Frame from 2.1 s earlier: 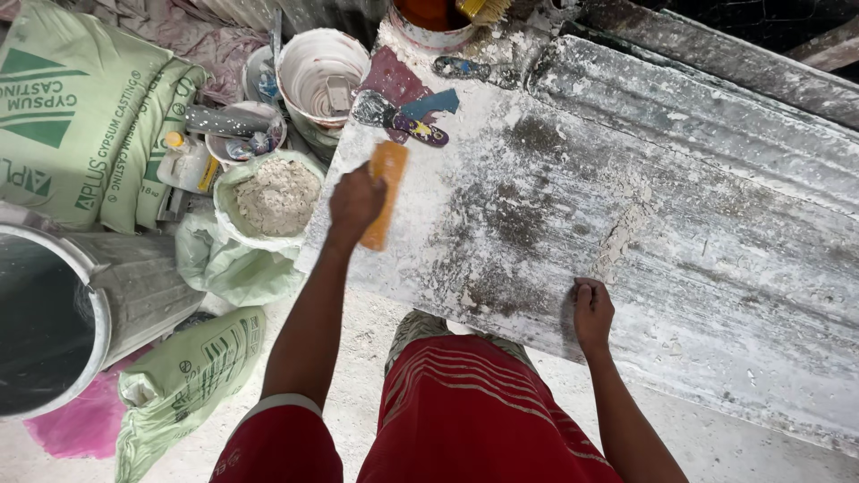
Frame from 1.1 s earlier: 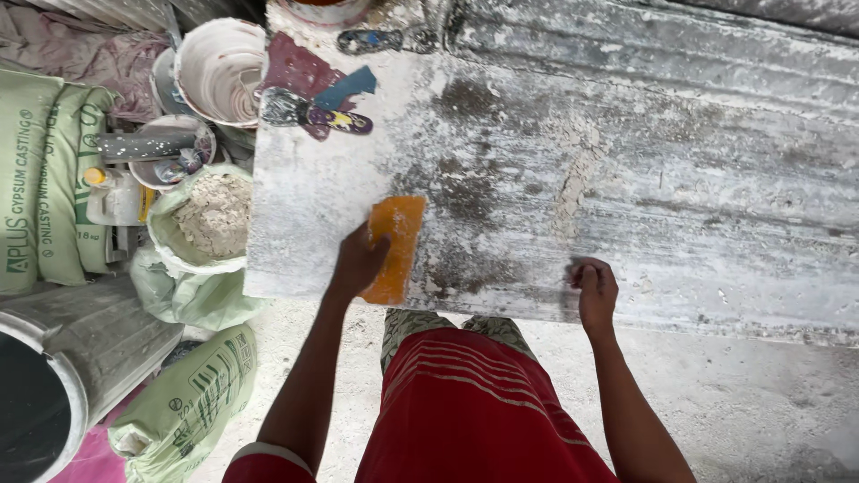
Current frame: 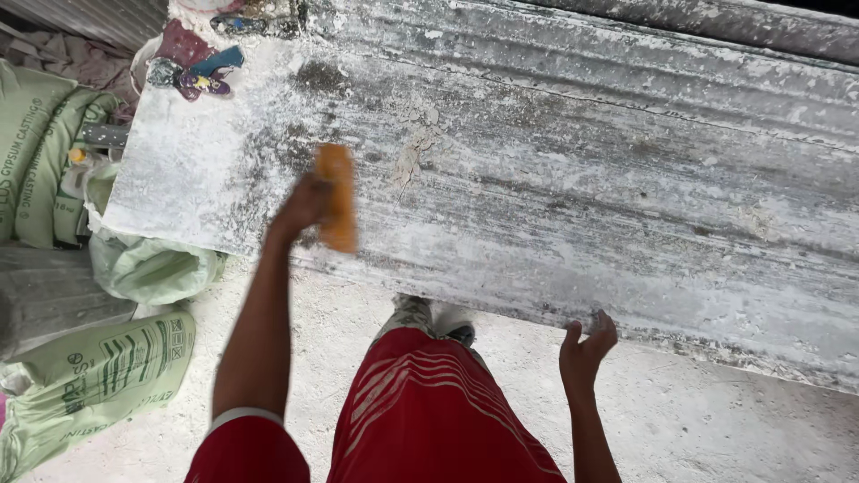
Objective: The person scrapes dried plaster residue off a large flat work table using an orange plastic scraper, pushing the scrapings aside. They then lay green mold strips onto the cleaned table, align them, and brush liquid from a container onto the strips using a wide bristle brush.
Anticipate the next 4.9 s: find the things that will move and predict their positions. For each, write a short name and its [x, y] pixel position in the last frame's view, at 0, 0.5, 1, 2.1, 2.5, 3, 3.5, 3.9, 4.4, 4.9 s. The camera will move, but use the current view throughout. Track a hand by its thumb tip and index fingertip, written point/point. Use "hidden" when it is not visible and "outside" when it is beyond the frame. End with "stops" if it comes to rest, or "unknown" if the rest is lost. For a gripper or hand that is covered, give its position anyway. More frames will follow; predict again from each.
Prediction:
orange plastic scraper: [336, 199] [524, 214] [352, 105] [399, 160] [399, 168] [367, 130] [429, 131] [464, 155] [461, 150] [444, 141]
left hand: [336, 183]/[337, 198] [522, 192]/[517, 192] [376, 117]/[359, 107] [401, 145]/[387, 133] [398, 152]/[380, 140] [365, 110]/[352, 100] [424, 113]/[415, 98] [469, 135]/[449, 111] [461, 134]/[450, 122] [444, 125]/[438, 113]
right hand: [571, 320]/[601, 309] [553, 266]/[572, 243] [600, 305]/[620, 291] [666, 263]/[668, 251] [634, 256]/[652, 240] [643, 255]/[662, 237] [646, 255]/[665, 238] [643, 253]/[662, 238] stops

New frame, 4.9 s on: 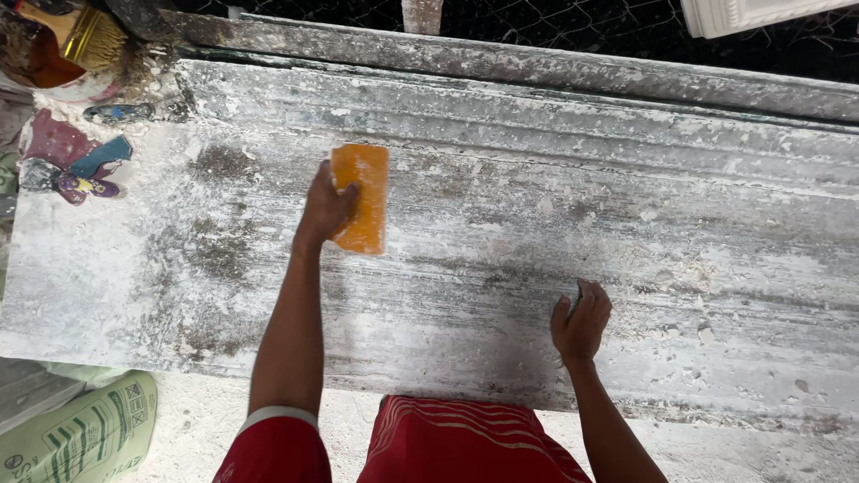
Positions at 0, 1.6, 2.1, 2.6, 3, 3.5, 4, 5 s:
orange plastic scraper: [360, 199] [309, 277] [536, 257] [378, 357] [562, 322] [389, 328] [385, 304] [324, 311]
left hand: [357, 184]/[350, 169] [309, 267]/[299, 257] [530, 246]/[506, 218] [377, 344]/[369, 344] [562, 315]/[541, 290] [393, 320]/[396, 316] [389, 300]/[394, 280] [328, 298]/[315, 283]
right hand: [565, 298]/[582, 282] [561, 297]/[579, 281] [624, 295]/[632, 278] [685, 345]/[668, 341] [672, 321]/[655, 316] [664, 338]/[648, 335] [632, 334]/[614, 332] [610, 323]/[592, 320]

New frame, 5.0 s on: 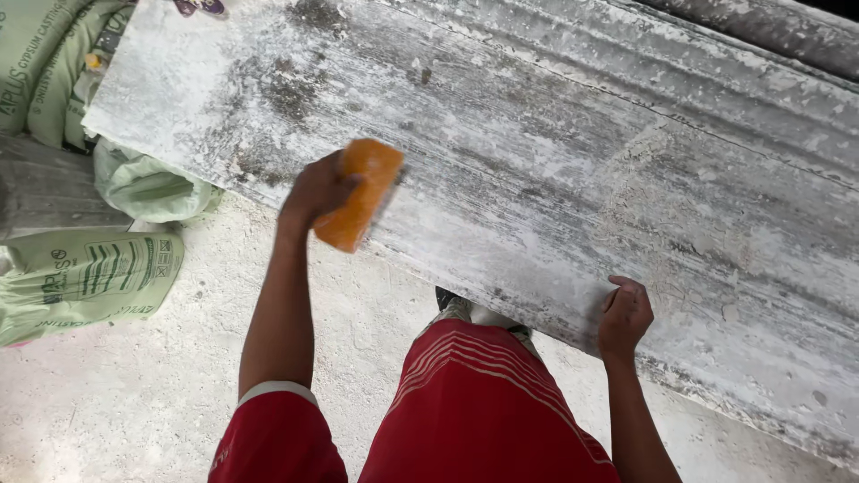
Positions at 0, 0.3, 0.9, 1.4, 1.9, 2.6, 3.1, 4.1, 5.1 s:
orange plastic scraper: [358, 195] [450, 247] [516, 277] [529, 312] [577, 329] [597, 318] [702, 365] [637, 287] [592, 222]
left hand: [367, 182]/[358, 168] [452, 230]/[440, 209] [519, 260]/[515, 245] [526, 343]/[549, 334] [566, 348]/[592, 340] [597, 328]/[604, 326] [726, 380]/[721, 376] [642, 272]/[640, 260] [595, 209]/[593, 196]
right hand: [628, 287]/[610, 283] [618, 290]/[601, 287] [660, 373]/[641, 364] [669, 437]/[651, 420] [688, 407]/[671, 395] [696, 422]/[681, 409] [659, 428]/[657, 419] [728, 392]/[712, 382] [700, 340]/[687, 334]

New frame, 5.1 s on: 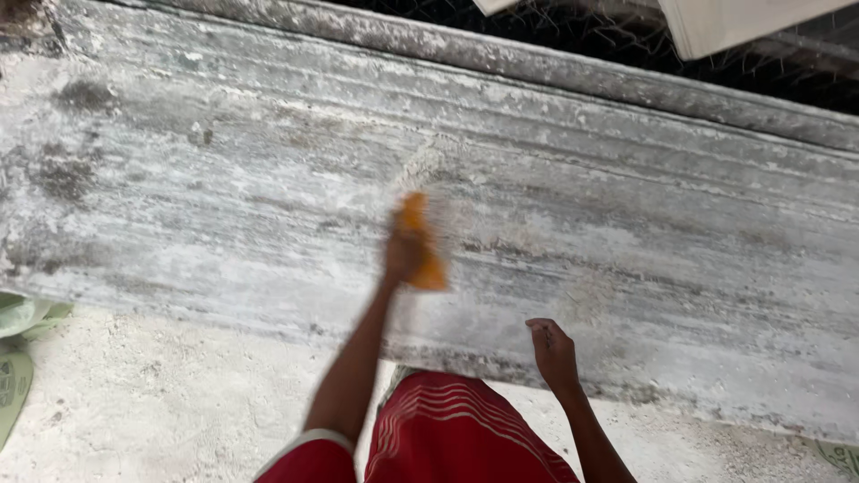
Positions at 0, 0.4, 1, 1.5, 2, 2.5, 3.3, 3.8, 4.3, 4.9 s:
orange plastic scraper: [420, 241] [417, 204] [426, 191] [385, 176] [435, 160] [648, 224] [427, 273] [433, 274] [527, 279] [511, 298]
left hand: [420, 229]/[414, 218] [415, 188]/[399, 166] [412, 180]/[391, 165] [413, 156]/[389, 144] [446, 171]/[433, 149] [643, 226]/[641, 215] [424, 261]/[411, 251] [426, 262]/[420, 253] [531, 269]/[522, 270] [510, 288]/[505, 282]
right hand: [535, 327]/[528, 324] [554, 337]/[550, 332] [556, 318]/[550, 315] [572, 341]/[566, 336] [606, 341]/[597, 335] [676, 324]/[662, 319] [638, 325]/[626, 323] [646, 347]/[635, 342] [682, 377]/[672, 370] [685, 412]/[676, 403]

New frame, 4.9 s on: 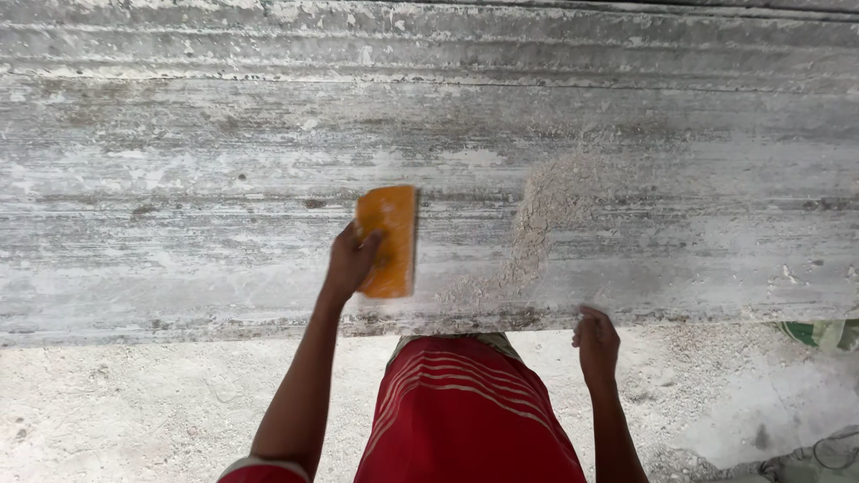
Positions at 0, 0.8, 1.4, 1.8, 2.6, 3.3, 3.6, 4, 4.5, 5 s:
orange plastic scraper: [387, 241] [508, 265] [578, 277] [572, 258] [509, 259] [415, 200] [604, 209] [418, 142] [560, 106] [755, 155]
left hand: [380, 232]/[381, 225] [500, 273]/[499, 254] [590, 289]/[604, 286] [557, 269]/[553, 265] [504, 248]/[494, 238] [415, 194]/[407, 190] [606, 194]/[592, 174] [456, 126]/[425, 107] [575, 118]/[551, 95] [761, 146]/[748, 147]
right hand: [587, 318]/[580, 310] [588, 340]/[580, 332] [645, 356]/[636, 347] [676, 347]/[665, 340] [654, 302]/[644, 294] [674, 298]/[664, 290] [671, 273]/[660, 268] [690, 312]/[682, 303] [714, 306]/[704, 296] [781, 264]/[767, 259]

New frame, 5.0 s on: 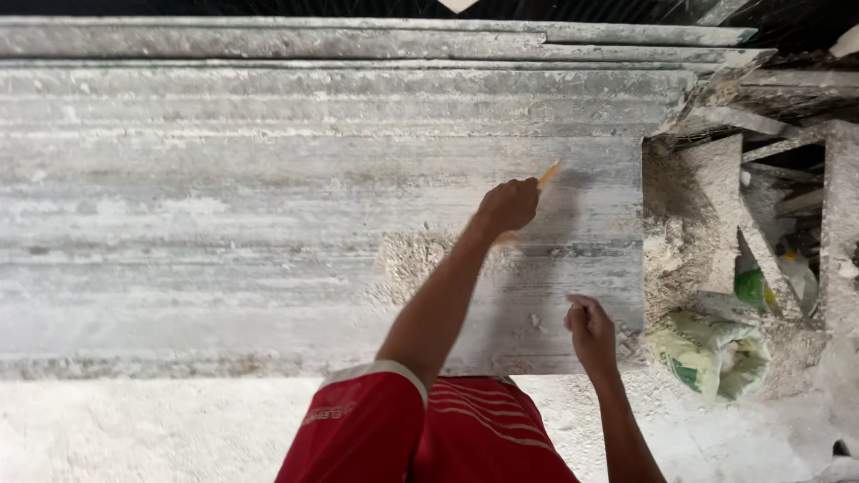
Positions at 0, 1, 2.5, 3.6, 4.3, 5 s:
orange plastic scraper: [530, 196] [516, 278] [372, 339] [597, 319] [469, 297] [584, 244]
left hand: [529, 187]/[526, 187] [510, 269]/[504, 264] [367, 335]/[365, 325] [616, 314]/[624, 315] [461, 296]/[454, 288] [579, 230]/[563, 222]
right hand: [575, 309]/[568, 302] [594, 328]/[588, 320] [598, 392]/[590, 382] [630, 374]/[624, 358] [637, 313]/[627, 298] [630, 299]/[621, 291]

